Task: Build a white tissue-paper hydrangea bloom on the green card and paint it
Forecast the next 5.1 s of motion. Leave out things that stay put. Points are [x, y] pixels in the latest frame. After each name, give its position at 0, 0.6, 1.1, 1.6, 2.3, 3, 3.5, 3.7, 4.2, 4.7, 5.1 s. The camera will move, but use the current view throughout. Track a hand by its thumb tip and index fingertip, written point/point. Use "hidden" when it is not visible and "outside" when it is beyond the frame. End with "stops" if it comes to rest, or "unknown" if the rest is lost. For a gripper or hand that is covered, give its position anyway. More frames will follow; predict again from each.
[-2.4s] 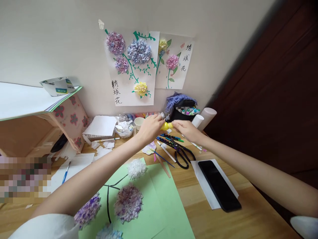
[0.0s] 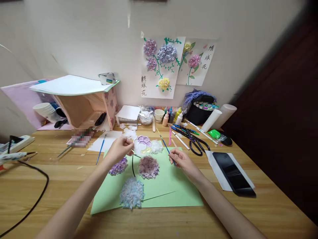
white flower-shaped paint palette: [142, 145] [138, 149] [136, 145] [135, 146] [142, 153] stops
blue paintbrush with yellow-stained tip: [166, 149] [152, 152] [154, 152] [165, 140] [172, 150] [167, 159] [166, 155] [175, 151] [175, 145] [174, 144] [178, 142]
left hand: [134, 144]/[132, 146] [133, 147]/[130, 149] [133, 144]/[129, 146] [130, 145]/[127, 146] [137, 151]/[133, 153] [136, 150]/[134, 152] [136, 149]/[132, 151] stops
right hand: [169, 152]/[170, 156] [158, 157]/[158, 160] [161, 158]/[161, 160] [170, 146]/[171, 145] [184, 151]/[180, 152] [181, 160]/[173, 164] [183, 153]/[176, 158] [189, 150]/[181, 153] [187, 145]/[180, 147] [186, 145]/[179, 147] [189, 145]/[182, 145]

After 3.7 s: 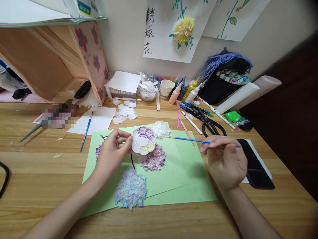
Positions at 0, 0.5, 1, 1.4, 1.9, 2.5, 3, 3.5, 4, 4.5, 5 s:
white flower-shaped paint palette: [143, 141] [144, 140] [144, 140] [145, 141] [161, 152] [169, 149] [175, 156] [174, 155] [172, 154] [174, 153] [191, 138]
blue paintbrush with yellow-stained tip: [199, 141] [190, 130] [189, 129] [198, 127] [184, 131] [188, 136] [192, 131] [191, 131] [191, 131] [190, 128] [208, 117]
left hand: [136, 136]/[130, 137] [136, 136]/[130, 135] [136, 137]/[129, 135] [136, 136]/[130, 135] [151, 143]/[148, 138] [160, 136]/[157, 132] [168, 139]/[165, 134] [169, 139]/[165, 134] [170, 138]/[166, 133] [171, 134]/[167, 131] [86, 144]/[85, 144]
right hand: [227, 143]/[210, 146] [210, 131]/[199, 134] [209, 131]/[198, 134] [217, 133]/[205, 132] [184, 142]/[185, 139] [189, 154]/[192, 143] [187, 181]/[195, 143] [186, 181]/[193, 142] [186, 175]/[194, 143] [185, 173]/[196, 143] [198, 155]/[216, 131]

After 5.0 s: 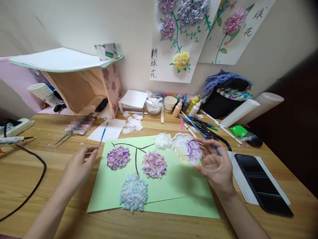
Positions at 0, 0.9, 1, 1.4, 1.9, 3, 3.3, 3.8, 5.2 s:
white flower-shaped paint palette: [186, 149] [200, 141] [198, 141] [185, 146] [175, 150] [145, 146] [145, 146] [145, 147] [149, 149]
blue paintbrush with yellow-stained tip: [200, 131] [218, 130] [217, 133] [203, 133] [192, 135] [178, 165] [171, 164] [171, 162] [203, 158]
green card with tissue-paper hydrangeas: [139, 171] [135, 159] [135, 155] [142, 150] [139, 153] stops
left hand: [102, 148]/[101, 148] [111, 141]/[108, 140] [116, 132]/[114, 131] [133, 120]/[131, 120] [138, 115]/[139, 117] [141, 146]/[140, 144] [141, 146]/[141, 143] [141, 146]/[140, 143] [143, 148]/[142, 144]
right hand: [192, 165]/[207, 144] [203, 157]/[225, 141] [201, 157]/[222, 141] [188, 161]/[206, 143] [179, 165]/[194, 146] [199, 178]/[181, 174] [188, 174]/[174, 173] [192, 169]/[177, 169] [220, 155]/[215, 161]

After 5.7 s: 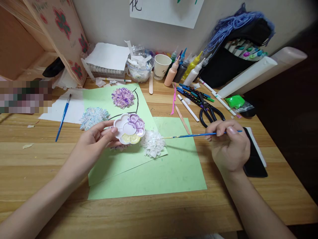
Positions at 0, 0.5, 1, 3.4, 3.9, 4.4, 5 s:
white flower-shaped paint palette: [129, 129] [131, 130] [131, 131] [132, 132] [133, 133] [135, 136] [132, 132]
blue paintbrush with yellow-stained tip: [200, 135] [197, 134] [193, 137] hidden hidden [182, 158] [208, 139]
left hand: [121, 127]/[120, 122] [122, 129]/[122, 124] [122, 129]/[123, 125] [122, 130]/[123, 125] [124, 131]/[125, 125] [126, 134]/[128, 127] [123, 131]/[124, 125]
right hand: [224, 128]/[218, 136] [221, 127]/[215, 136] [215, 128]/[210, 137] unknown

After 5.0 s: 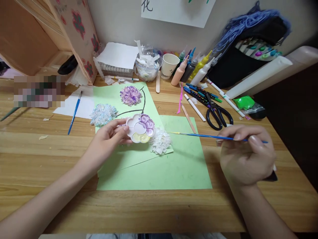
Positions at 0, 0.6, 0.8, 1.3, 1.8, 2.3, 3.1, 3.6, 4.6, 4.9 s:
blue paintbrush with yellow-stained tip: [216, 137] [205, 139] [203, 139] [205, 140] [205, 139] [206, 141] [211, 140] [189, 148] [213, 138] [213, 138]
right hand: [244, 138]/[235, 142] [228, 136]/[222, 142] [227, 135]/[221, 141] [227, 134]/[220, 141] [227, 135]/[220, 141] [227, 136]/[221, 144] [238, 138]/[225, 144] [216, 152]/[198, 153] [240, 136]/[232, 141] [238, 134]/[231, 140]

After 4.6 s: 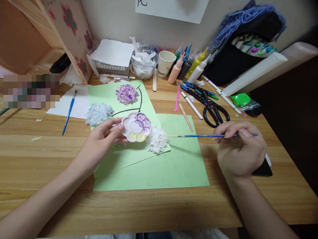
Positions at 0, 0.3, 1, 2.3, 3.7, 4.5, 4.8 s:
blue paintbrush with yellow-stained tip: [210, 135] [210, 135] [214, 134] [209, 134] [187, 141] [203, 134] [204, 135]
right hand: [236, 133]/[228, 139] [234, 131]/[227, 137] [240, 130]/[232, 136] [235, 128]/[228, 133] [217, 141]/[198, 145] [235, 125]/[219, 138] [236, 125]/[219, 139]

